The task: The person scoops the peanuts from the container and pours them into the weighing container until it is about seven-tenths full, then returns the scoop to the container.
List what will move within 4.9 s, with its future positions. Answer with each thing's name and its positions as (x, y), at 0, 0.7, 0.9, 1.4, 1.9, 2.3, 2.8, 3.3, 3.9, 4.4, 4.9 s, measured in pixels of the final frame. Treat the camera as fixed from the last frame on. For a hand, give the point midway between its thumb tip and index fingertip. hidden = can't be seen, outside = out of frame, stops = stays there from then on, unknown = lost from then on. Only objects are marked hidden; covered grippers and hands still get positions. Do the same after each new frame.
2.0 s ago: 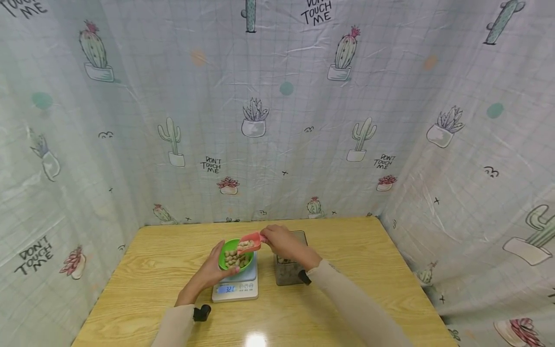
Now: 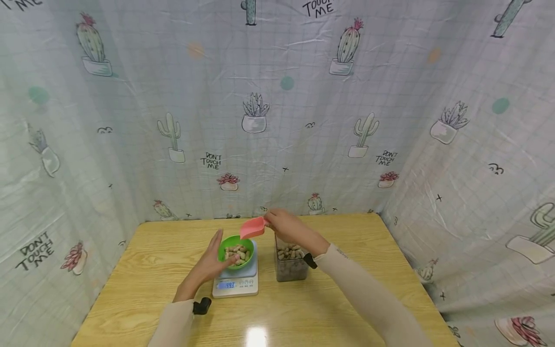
pink plastic scoop: (253, 227) (280, 228) (287, 228) (294, 237) (295, 240) (292, 248) (288, 249) (289, 249) (292, 245) (297, 239) (300, 231)
left hand: (227, 243) (246, 238) (256, 237) (279, 241) (284, 243) (284, 243) unknown
right hand: (262, 226) (289, 228) (297, 228) (304, 232) (298, 235) (297, 243) (293, 247) (295, 250) (303, 244) (307, 239) (311, 231)

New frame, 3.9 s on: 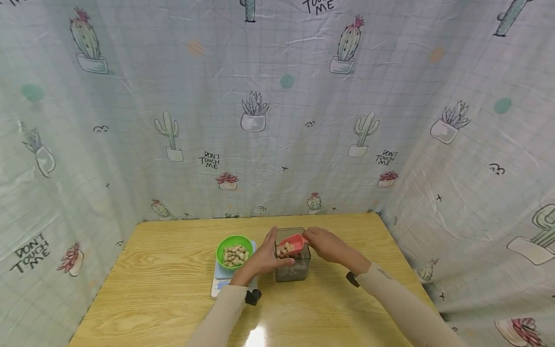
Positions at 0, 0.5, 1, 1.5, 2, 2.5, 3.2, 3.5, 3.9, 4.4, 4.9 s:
pink plastic scoop: (291, 245) (297, 240) (299, 231) (293, 225) (274, 223) (258, 231) (248, 241) (247, 239) (248, 235) (259, 228) (284, 228)
right hand: (302, 244) (307, 239) (311, 231) (304, 226) (285, 222) (269, 230) (254, 239) (255, 234) (256, 231) (268, 226) (295, 230)

